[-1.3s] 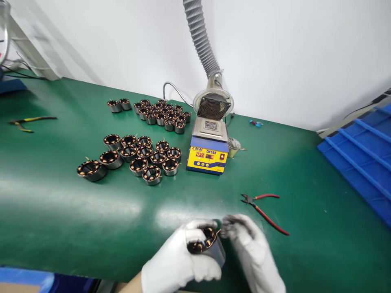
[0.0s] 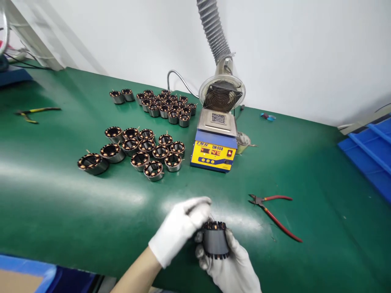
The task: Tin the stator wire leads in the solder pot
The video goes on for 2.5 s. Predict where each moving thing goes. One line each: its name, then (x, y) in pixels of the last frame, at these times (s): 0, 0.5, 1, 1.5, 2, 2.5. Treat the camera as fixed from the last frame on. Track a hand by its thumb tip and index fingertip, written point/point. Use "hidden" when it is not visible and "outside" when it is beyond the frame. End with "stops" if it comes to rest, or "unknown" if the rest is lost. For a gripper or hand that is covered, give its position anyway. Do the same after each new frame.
copper-wound motor stator: (215, 239) (221, 237) (220, 246) (212, 238) (209, 239) (209, 241)
left hand: (211, 208)/(215, 210) (214, 244)/(213, 206) (209, 207)/(206, 201) (214, 222)/(213, 204) (201, 221)/(201, 226) (205, 219)/(206, 217)
right hand: (226, 230)/(208, 225) (233, 223)/(212, 225) (228, 231)/(204, 233) (196, 244)/(213, 238) (193, 243)/(210, 239) (193, 243)/(210, 241)

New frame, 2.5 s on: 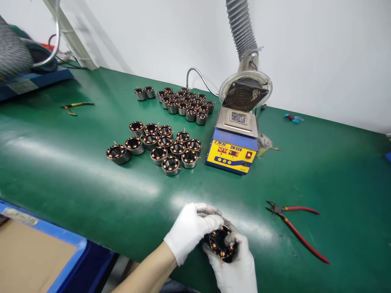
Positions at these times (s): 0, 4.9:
copper-wound motor stator: (222, 243) (258, 172)
left hand: (221, 220)/(221, 218) (243, 224)/(244, 197)
right hand: (206, 241)/(223, 243) (253, 175)/(258, 149)

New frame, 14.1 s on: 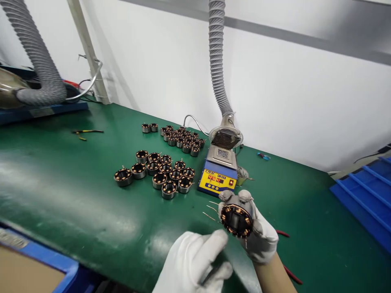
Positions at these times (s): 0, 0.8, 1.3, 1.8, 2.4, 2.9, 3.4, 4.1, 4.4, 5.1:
copper-wound motor stator: (237, 219) outside outside hidden hidden hidden hidden hidden hidden hidden
copper-wound motor stator: (123, 177) (123, 177) (123, 177) (177, 240) (207, 261) (209, 258) (210, 255) (213, 256) (206, 258) (204, 256)
left hand: (219, 258)/(227, 237) outside (113, 205)/(104, 185) (173, 255)/(176, 246) (203, 228)/(207, 236) (204, 223)/(207, 234) (201, 223)/(203, 220) (205, 223)/(202, 225) (208, 236)/(207, 232) (199, 226)/(198, 217)

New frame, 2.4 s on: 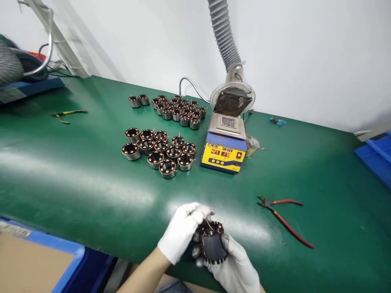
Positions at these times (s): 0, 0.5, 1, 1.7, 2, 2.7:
copper-wound motor stator: (213, 243) (215, 240) (216, 237) (220, 238) (212, 241) (210, 235)
left hand: (206, 210)/(212, 216) (208, 205)/(211, 215) (204, 206)/(207, 201) (208, 206)/(206, 206) (213, 219)/(212, 215) (202, 208)/(201, 198)
right hand: (222, 235)/(206, 227) (222, 232)/(207, 229) (224, 227)/(209, 225) (228, 225)/(206, 232) (219, 233)/(207, 222) (195, 237)/(212, 227)

